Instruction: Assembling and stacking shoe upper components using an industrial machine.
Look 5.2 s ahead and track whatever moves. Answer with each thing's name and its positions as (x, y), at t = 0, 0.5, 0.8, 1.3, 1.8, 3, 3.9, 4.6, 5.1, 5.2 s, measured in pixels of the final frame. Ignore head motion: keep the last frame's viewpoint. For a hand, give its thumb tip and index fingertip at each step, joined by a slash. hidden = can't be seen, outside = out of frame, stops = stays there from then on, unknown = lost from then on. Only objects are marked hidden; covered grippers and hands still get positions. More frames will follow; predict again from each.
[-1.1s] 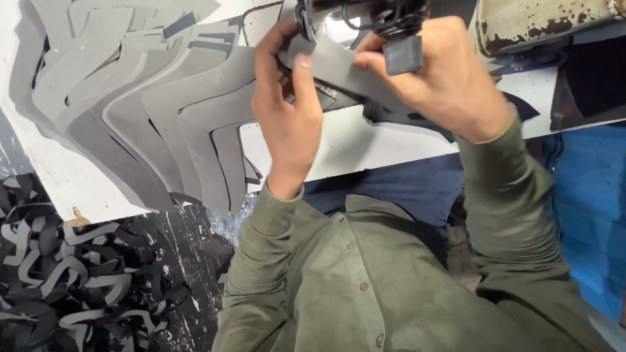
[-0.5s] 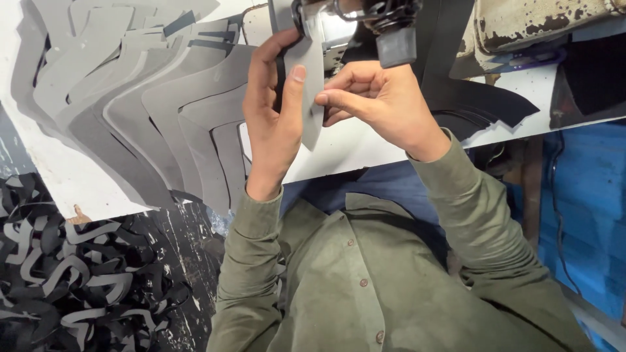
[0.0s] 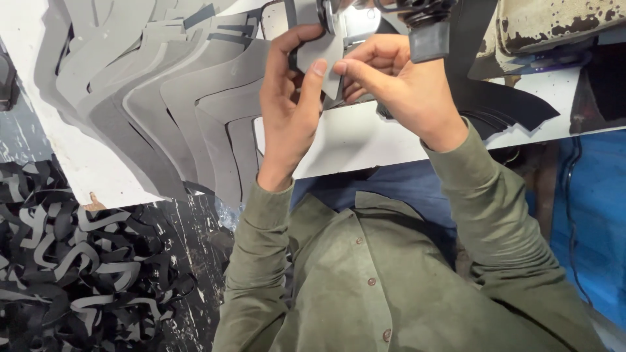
grey and black layered shoe upper: (319, 49) (306, 23) (325, 108) stops
bunch of grey curved lining pieces: (227, 122) (227, 122) (227, 122) (227, 122) (227, 122) (256, 135) (267, 159) (237, 198) (242, 213) (242, 213)
single grey curved lining piece: hidden hidden hidden hidden hidden hidden hidden (242, 180) (238, 171) (232, 171)
black curved leather piece: hidden hidden (487, 88) (444, 96) (452, 104) (434, 151) (434, 151) (434, 151) (465, 135) (469, 142)
left hand: (322, 68)/(312, 39) (317, 21)/(313, 14) (306, 106)/(279, 75) (281, 178)/(259, 163) (286, 188)/(265, 176) (284, 185)/(263, 167) (264, 189)/(263, 170) (264, 171)/(212, 152) (261, 182)/(223, 173) (262, 190)/(218, 178)
right hand: (346, 68)/(341, 72) (407, 78)/(402, 59) (453, 132)/(501, 84) (439, 159)/(425, 134) (397, 55)/(405, 26) (434, 186)/(455, 163) (435, 176)/(451, 158) (429, 178)/(454, 153) (468, 141)/(483, 143) (483, 152)/(494, 148)

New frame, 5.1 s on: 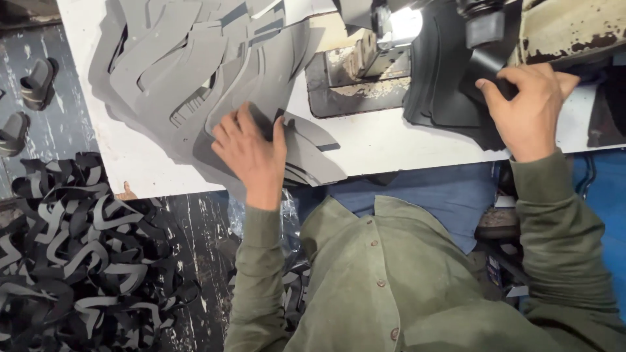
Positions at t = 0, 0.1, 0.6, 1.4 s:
single grey curved lining piece: (259, 106) (254, 103) (275, 108) (362, 132)
black curved leather piece: (481, 73) (487, 68) (451, 78) (375, 132)
left hand: (280, 122)/(245, 105) (280, 129)/(241, 107) (268, 127)/(265, 122) (352, 82)/(371, 63)
right hand: (482, 91)/(496, 94) (497, 93)/(508, 89) (442, 112)/(441, 110) (382, 181)/(375, 179)

